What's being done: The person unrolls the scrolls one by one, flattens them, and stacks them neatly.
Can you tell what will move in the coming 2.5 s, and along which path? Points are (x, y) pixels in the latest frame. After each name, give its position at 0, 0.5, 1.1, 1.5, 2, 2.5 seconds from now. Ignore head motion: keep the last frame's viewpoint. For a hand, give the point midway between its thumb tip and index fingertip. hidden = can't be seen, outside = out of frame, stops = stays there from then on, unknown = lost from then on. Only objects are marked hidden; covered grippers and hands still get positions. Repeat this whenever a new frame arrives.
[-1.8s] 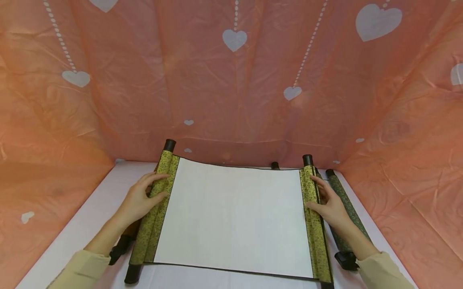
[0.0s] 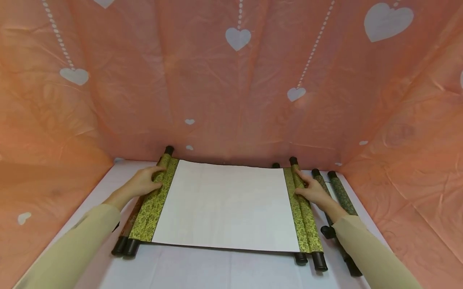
left hand: (161, 175) (161, 178) (163, 183) (162, 182) (163, 185) (184, 176)
right hand: (292, 179) (289, 182) (287, 184) (287, 183) (289, 188) (301, 185)

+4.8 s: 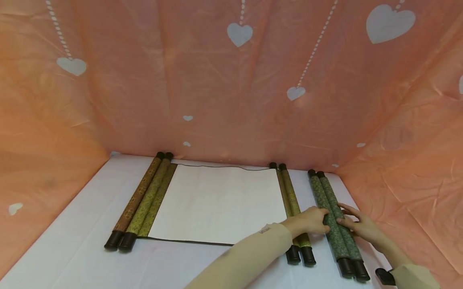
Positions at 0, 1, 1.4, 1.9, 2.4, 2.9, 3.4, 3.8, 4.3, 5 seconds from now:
dark green patterned scroll: (335, 219) (332, 205) (323, 196) (280, 185) (235, 186) (230, 190) stops
right hand: (336, 212) (336, 197) (329, 187) (286, 184) (240, 184) (236, 188) (238, 189) (238, 188) (246, 186) (250, 183)

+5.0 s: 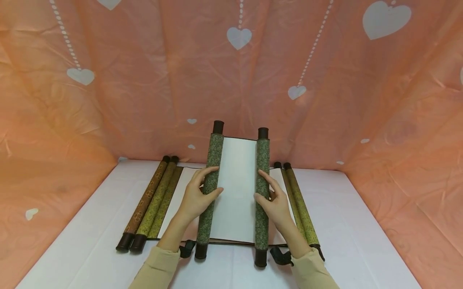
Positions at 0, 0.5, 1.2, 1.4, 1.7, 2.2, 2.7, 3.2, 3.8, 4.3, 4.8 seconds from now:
left hand: (217, 178) (211, 176) (204, 173) (207, 173) (207, 174) (199, 173) (196, 174) (197, 175) (193, 176) (195, 178) (187, 177)
right hand: (255, 182) (258, 180) (267, 179) (267, 179) (264, 180) (271, 178) (274, 178) (274, 179) (279, 181) (276, 182) (282, 180)

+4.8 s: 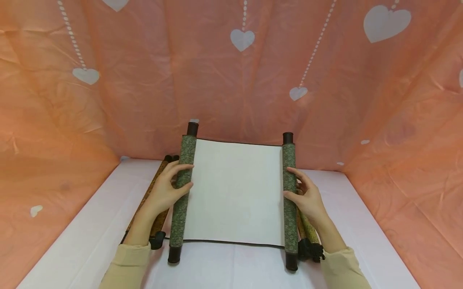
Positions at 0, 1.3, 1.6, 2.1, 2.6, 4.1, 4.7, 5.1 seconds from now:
dark green patterned scroll: (237, 193) (235, 194) (235, 195) (234, 196) (236, 199) (239, 202) stops
left hand: (190, 176) (184, 174) (182, 173) (176, 172) (172, 173) (168, 177) (165, 176) (163, 173)
right hand: (283, 180) (286, 183) (288, 182) (294, 181) (299, 182) (305, 186) (304, 187) (310, 184)

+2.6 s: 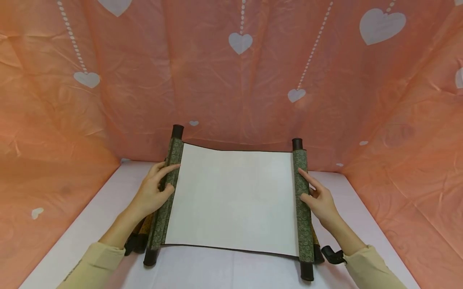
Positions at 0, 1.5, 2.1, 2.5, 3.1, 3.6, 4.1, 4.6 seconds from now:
left hand: (172, 174) (168, 178) (165, 177) (163, 175) (161, 174) (161, 174) (162, 173) (166, 175)
right hand: (298, 183) (303, 187) (303, 188) (309, 184) (314, 180) (307, 180) (310, 176) (306, 181)

